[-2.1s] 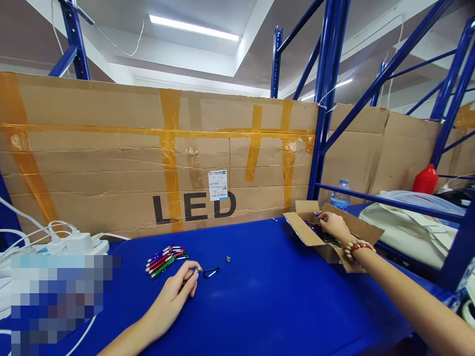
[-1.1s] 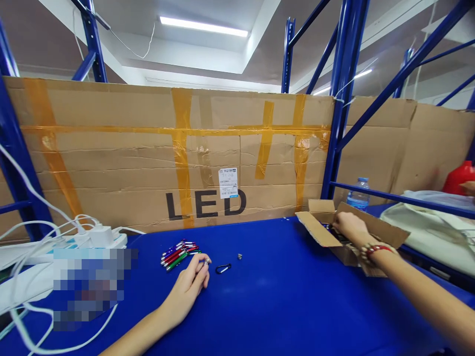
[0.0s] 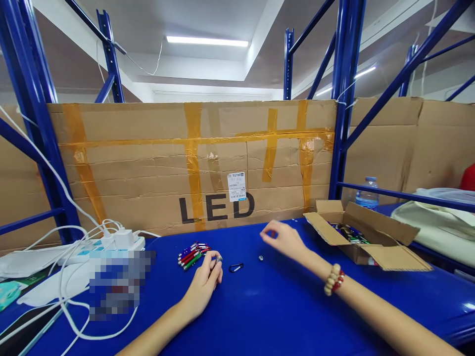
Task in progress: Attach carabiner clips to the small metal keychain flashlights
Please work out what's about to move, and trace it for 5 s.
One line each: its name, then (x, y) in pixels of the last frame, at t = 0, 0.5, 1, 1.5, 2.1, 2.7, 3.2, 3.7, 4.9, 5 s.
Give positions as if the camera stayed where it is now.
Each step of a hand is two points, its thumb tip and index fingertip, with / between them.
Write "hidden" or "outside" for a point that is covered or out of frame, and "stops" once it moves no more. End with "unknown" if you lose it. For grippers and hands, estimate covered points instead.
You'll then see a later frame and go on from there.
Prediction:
black metal keychain flashlight: (214, 263) (217, 265) (219, 269) (221, 275) (221, 273) (223, 277) (221, 271) (228, 281) stops
small metal flashlight end cap: (260, 258) (260, 258) (260, 258) (237, 263) (232, 258) (226, 256) (222, 264) (227, 278) (224, 278) (223, 276)
left hand: (223, 260)/(223, 262) (225, 263)/(225, 264) (228, 267)/(228, 271) (227, 274)/(233, 277) (228, 272)/(230, 276) (231, 275)/(229, 282) (226, 268)/(231, 272) (231, 282)/(235, 289) stops
right hand: (263, 233)/(264, 236) (311, 223)/(306, 223) (243, 252)/(251, 257) (244, 260)/(247, 262) (238, 254)/(244, 253) (233, 249)/(234, 251) (230, 261)/(233, 262) (237, 281)/(239, 281) (230, 283)/(239, 296) (229, 282)/(239, 297)

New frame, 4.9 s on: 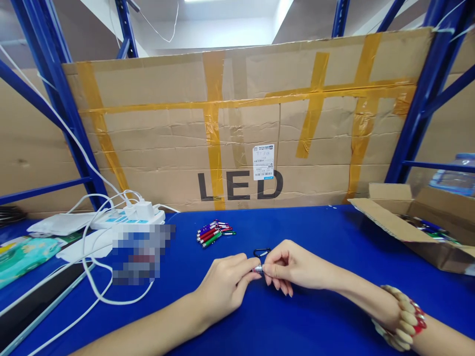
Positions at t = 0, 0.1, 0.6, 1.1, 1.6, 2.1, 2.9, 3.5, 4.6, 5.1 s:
black metal keychain flashlight: (254, 269) (254, 269) (254, 262) (245, 254) (254, 263) (256, 272) (254, 263) stops
small metal flashlight end cap: (262, 269) (262, 268) (261, 260) (257, 252) (263, 259) (265, 271) (262, 261) stops
left hand: (256, 272)/(261, 273) (256, 271)/(261, 273) (254, 262)/(263, 266) (251, 253)/(260, 253) (255, 264)/(265, 266) (257, 272)/(269, 274) (256, 265)/(265, 262) (258, 261)/(263, 266) (255, 266)/(258, 277) (257, 264)/(262, 273)
right hand: (259, 271)/(269, 287) (258, 270)/(269, 288) (258, 256)/(263, 274) (258, 249)/(260, 246) (259, 260)/(265, 261) (260, 275)/(265, 273) (259, 267)/(268, 271) (260, 263)/(261, 259) (252, 264)/(264, 271) (251, 248)/(269, 278)

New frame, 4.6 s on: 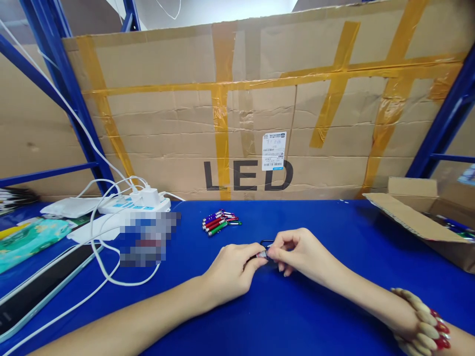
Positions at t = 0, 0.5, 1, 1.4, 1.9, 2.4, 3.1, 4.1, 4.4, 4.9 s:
black metal keychain flashlight: (258, 255) (259, 252) (258, 245) (306, 227) (270, 240) (237, 260) hidden (299, 244) (296, 256) (294, 265)
small metal flashlight end cap: (267, 254) (268, 251) hidden hidden hidden hidden hidden hidden (305, 251) (303, 259)
left hand: (263, 257)/(265, 268) (265, 255)/(269, 264) (266, 251)/(271, 242) (319, 233)/(316, 226) (275, 242)/(282, 244) (242, 263)/(248, 270) (249, 258)/(254, 265) (306, 241)/(306, 257) (299, 257)/(307, 271) (295, 268)/(303, 279)
right hand: (261, 254)/(272, 262) (260, 238)/(277, 269) (261, 240)/(282, 246) (303, 213)/(326, 218) (268, 226)/(288, 242) (230, 248)/(251, 266) (243, 257)/(262, 272) (307, 245)/(308, 248) (303, 254)/(309, 252) (298, 258)/(306, 262)

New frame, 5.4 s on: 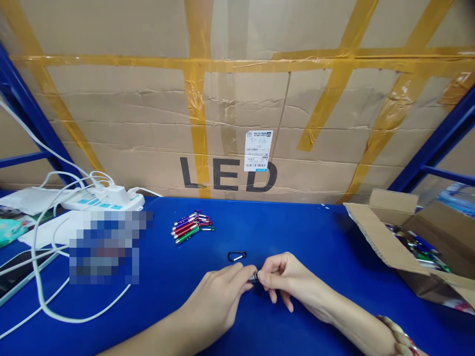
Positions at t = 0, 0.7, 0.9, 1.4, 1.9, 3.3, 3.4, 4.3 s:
black metal keychain flashlight: (251, 279) (244, 276) (241, 275) (245, 273) (243, 272) (242, 275) (240, 275) (248, 282)
small metal flashlight end cap: hidden hidden hidden hidden hidden (255, 253) (254, 253) (259, 281)
left hand: (247, 282)/(257, 282) (253, 280)/(257, 277) (254, 277)/(254, 275) (255, 275)/(254, 273) (255, 273)/(256, 273) (252, 276)/(258, 273) (251, 276)/(257, 273) (251, 285)/(260, 288)
right hand: (253, 280)/(263, 285) (256, 271)/(255, 268) (328, 206)/(321, 208) (405, 232)/(402, 232) (424, 247)/(417, 241) (249, 255)/(244, 247) (251, 254)/(242, 248) (259, 285)/(260, 281)

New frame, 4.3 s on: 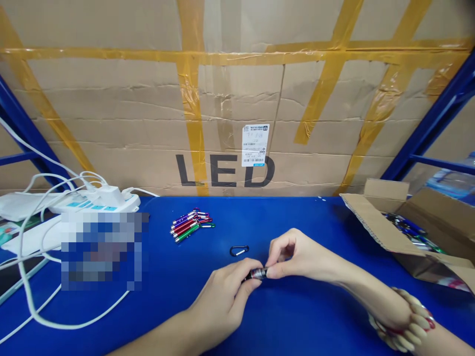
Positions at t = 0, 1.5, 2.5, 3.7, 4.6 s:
black metal keychain flashlight: (252, 275) (247, 262) (246, 270) (248, 271) (250, 272)
small metal flashlight end cap: (264, 272) (254, 259) (257, 270) (256, 270) (262, 270)
left hand: (256, 278)/(264, 280) (247, 264)/(261, 254) (249, 272)/(260, 278) (248, 271)/(252, 282) (254, 275)/(263, 276)
right hand: (264, 276)/(265, 273) (251, 261)/(265, 273) (254, 270)/(260, 271) (254, 275)/(261, 276) (261, 274)/(265, 277)

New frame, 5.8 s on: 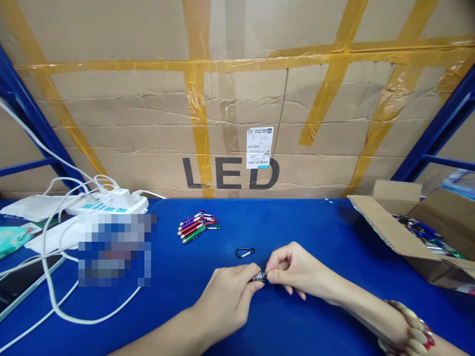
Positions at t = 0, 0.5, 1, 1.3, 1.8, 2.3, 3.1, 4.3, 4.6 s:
black metal keychain flashlight: (256, 278) (255, 278) (252, 269) (252, 268) (251, 267) (256, 280) (259, 286) (256, 274) (259, 281)
small metal flashlight end cap: (265, 277) (264, 276) (262, 266) (262, 265) (261, 265) (265, 281) (269, 285) (265, 273) (267, 280)
left hand: (256, 280)/(253, 293) (257, 280)/(261, 291) (255, 269)/(264, 271) (256, 270)/(266, 264) (255, 267)/(264, 271) (258, 279)/(262, 292) (264, 290)/(270, 304) (262, 276)/(267, 278) (258, 283)/(266, 289)
right hand: (261, 277)/(266, 280) (260, 278)/(270, 284) (258, 263)/(270, 278) (259, 266)/(271, 276) (270, 264)/(261, 267) (264, 278)/(268, 284) (266, 280)/(270, 285) (266, 268)/(286, 296) (266, 277)/(276, 297)

